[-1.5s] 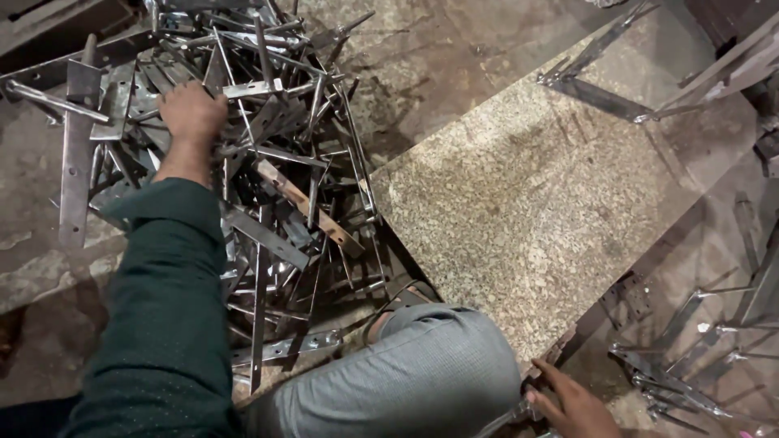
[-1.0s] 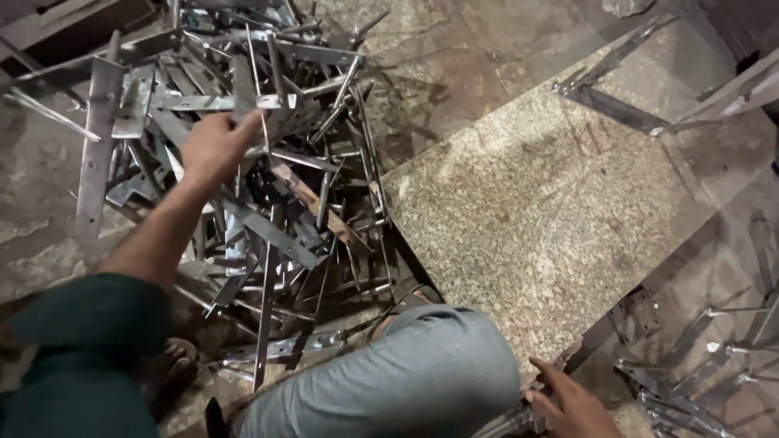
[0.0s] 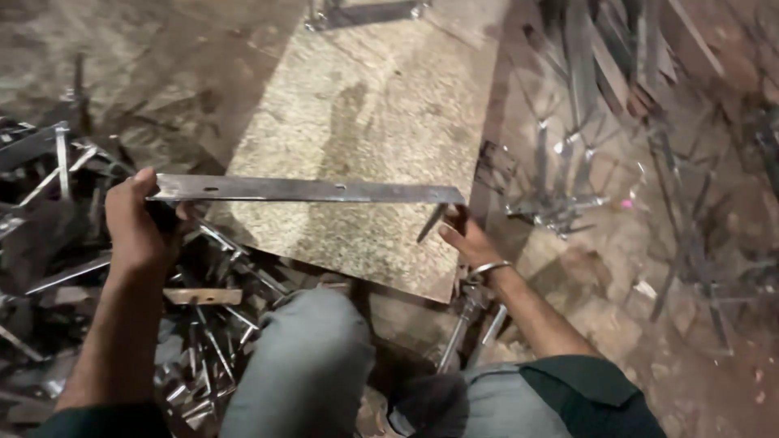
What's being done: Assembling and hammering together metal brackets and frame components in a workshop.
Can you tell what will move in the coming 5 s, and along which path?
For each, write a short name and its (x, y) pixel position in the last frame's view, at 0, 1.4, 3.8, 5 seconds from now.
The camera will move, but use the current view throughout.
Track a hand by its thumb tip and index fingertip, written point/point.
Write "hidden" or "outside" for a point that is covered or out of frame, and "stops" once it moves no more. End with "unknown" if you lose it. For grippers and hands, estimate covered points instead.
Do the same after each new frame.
flat steel bracket with two end rods: (307, 191) (385, 214) (384, 237) (386, 228)
left hand: (143, 171)/(166, 195) (310, 209)/(314, 218) (321, 244)/(315, 255) (322, 224)/(310, 231)
right hand: (445, 231)/(453, 207) (468, 253)/(466, 246) (463, 262)/(463, 263) (469, 256)/(478, 255)

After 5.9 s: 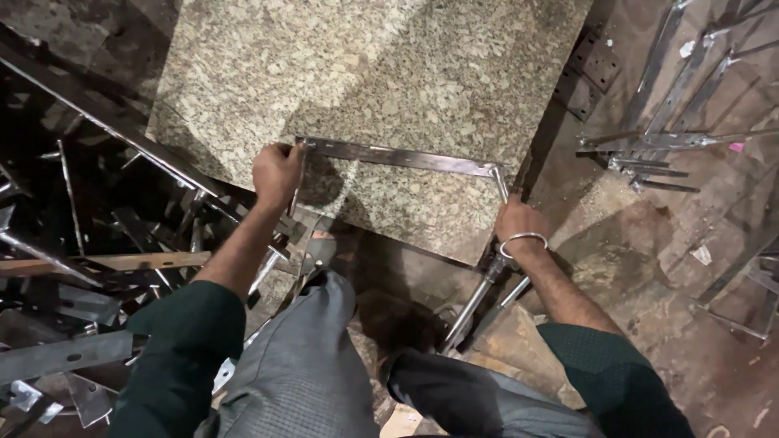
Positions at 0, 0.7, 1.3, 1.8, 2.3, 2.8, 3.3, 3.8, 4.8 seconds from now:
flat steel bracket with two end rods: (399, 158) (401, 162) (402, 162) (405, 161) (403, 161) (386, 120) (388, 118) (387, 116) (391, 123)
left hand: (304, 144)/(296, 157) (307, 145)/(292, 160) (294, 147)/(302, 160) (300, 147)/(305, 160) (303, 155)/(306, 170) (293, 130)/(284, 120) (273, 151)/(273, 168) (273, 158)/(271, 147) (279, 202)/(275, 171)
right hand: (502, 205)/(512, 206) (506, 204)/(511, 205) (506, 204)/(513, 204) (505, 204)/(515, 204) (504, 205)/(514, 206) (479, 204)/(485, 185) (493, 200)/(501, 181) (489, 205)/(496, 196) (466, 243)/(478, 211)

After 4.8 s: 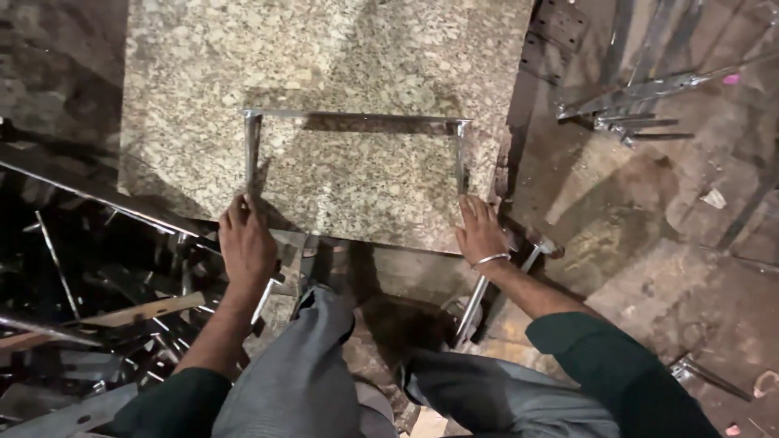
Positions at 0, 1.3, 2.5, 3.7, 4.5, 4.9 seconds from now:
flat steel bracket with two end rods: (357, 122) (358, 126) (357, 218) (370, 169) (363, 174) (360, 175)
left hand: (259, 222)/(248, 191) (255, 188)/(241, 200) (254, 144)/(259, 131) (271, 195)/(269, 183) (280, 190)/(266, 194) (272, 190)/(262, 191)
right hand: (457, 229)/(464, 194) (456, 198)/(462, 181) (480, 176)/(474, 144) (491, 157)/(494, 149) (468, 170)/(473, 160) (465, 173)/(467, 161)

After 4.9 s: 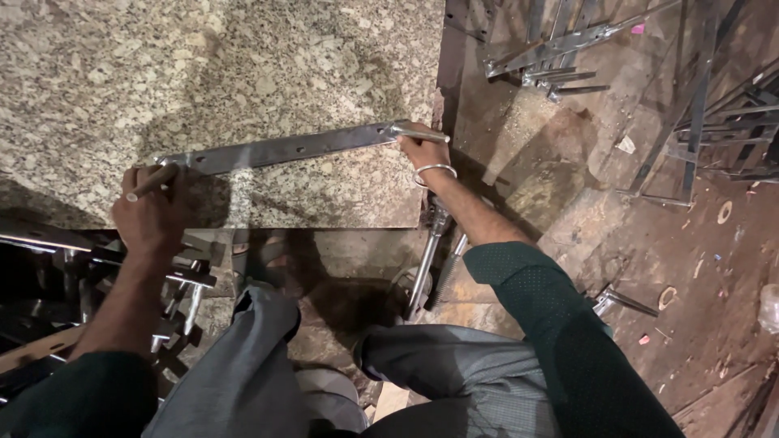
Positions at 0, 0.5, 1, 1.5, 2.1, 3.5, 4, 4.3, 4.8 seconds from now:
flat steel bracket with two end rods: (285, 150) (287, 149) (284, 149) (285, 154) (285, 154) (304, 183) (283, 181) (272, 146) (284, 136)
left hand: (181, 175)/(168, 177) (180, 179)/(170, 178) (160, 180)/(174, 186) (168, 183)/(187, 192) (169, 181)/(179, 184) (192, 223)/(190, 213) (157, 201)/(161, 184) (130, 178)/(151, 190) (203, 204)/(218, 206)
right hand: (398, 140)/(400, 127) (401, 142)/(404, 130) (414, 135)/(410, 128) (415, 160)/(414, 157) (406, 135)/(410, 138) (322, 207)/(314, 158) (357, 199)/(354, 164) (423, 144)/(431, 132) (421, 54)/(417, 33)

